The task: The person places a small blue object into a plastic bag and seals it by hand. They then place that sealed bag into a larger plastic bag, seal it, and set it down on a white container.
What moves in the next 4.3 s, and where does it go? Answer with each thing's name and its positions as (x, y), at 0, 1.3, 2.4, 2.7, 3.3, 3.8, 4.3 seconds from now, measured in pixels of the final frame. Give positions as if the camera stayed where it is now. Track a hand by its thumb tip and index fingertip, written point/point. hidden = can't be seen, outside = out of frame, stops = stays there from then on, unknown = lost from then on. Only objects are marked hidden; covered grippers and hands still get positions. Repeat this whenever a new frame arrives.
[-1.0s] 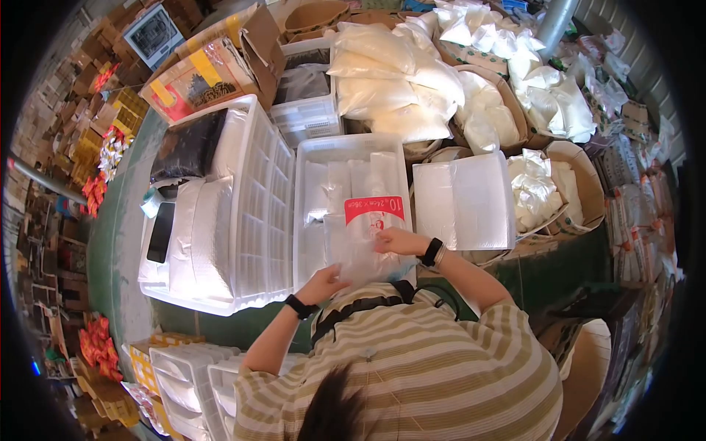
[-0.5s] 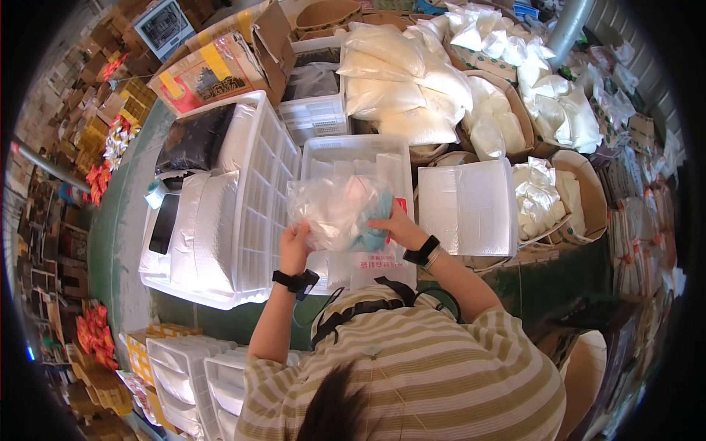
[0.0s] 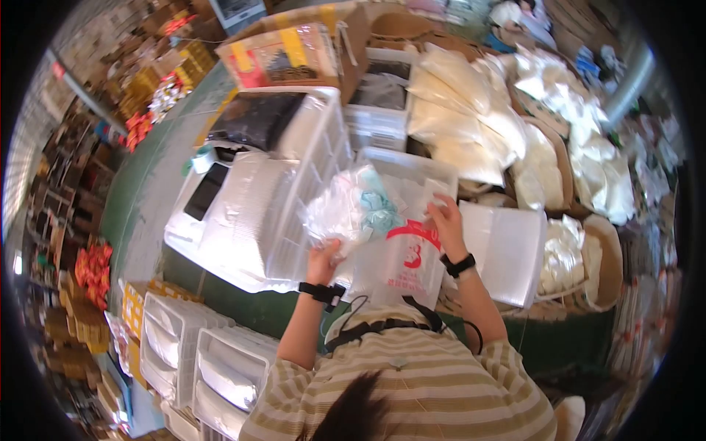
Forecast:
left hand: (336, 243)/(337, 238) (234, 383)/(237, 390) (245, 405)/(249, 405) (219, 385)/(224, 386) (229, 392)/(231, 395) (198, 368)/(197, 367) (202, 378)/(205, 380)
right hand: (431, 205)/(433, 195) (306, 308)/(313, 299) (181, 340)/(186, 339) (171, 325)/(169, 323) (187, 311)/(191, 310) (166, 295)/(171, 294) (129, 314)/(133, 315)

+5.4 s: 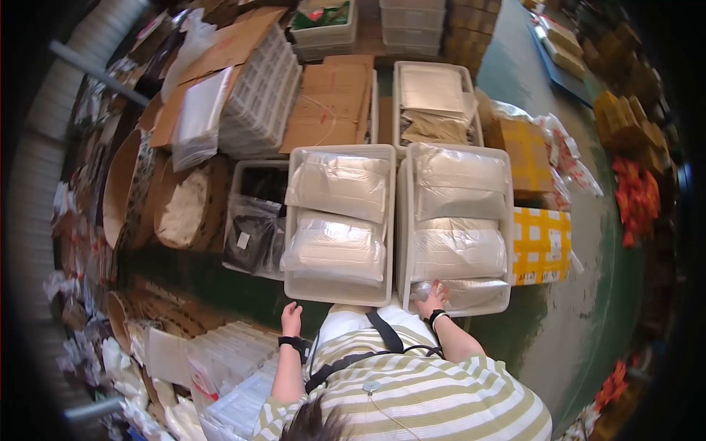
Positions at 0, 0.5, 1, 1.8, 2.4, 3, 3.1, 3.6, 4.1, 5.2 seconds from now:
large zip bag pack with pink cartoon print: (201, 117) (201, 117) (201, 117) (201, 117) (197, 117) (187, 127) (205, 136) (302, 175) (321, 172) (338, 230)
left hand: (300, 306)/(296, 303) (311, 289)/(304, 283) (282, 289)/(284, 288) (225, 209)/(234, 211) (205, 138)/(214, 142) (164, 106)/(178, 107) (171, 106)/(187, 108) (207, 195)/(205, 158) (294, 246)/(297, 219) (278, 249)/(278, 239)
right hand: (414, 302)/(439, 281) (425, 297)/(439, 279) (421, 279)/(421, 282) (423, 275)/(423, 271) (417, 302)/(417, 301) (352, 215)/(369, 191) (317, 197)/(338, 152) (335, 199)/(338, 191) (353, 215)/(344, 207) (373, 251)/(361, 242)

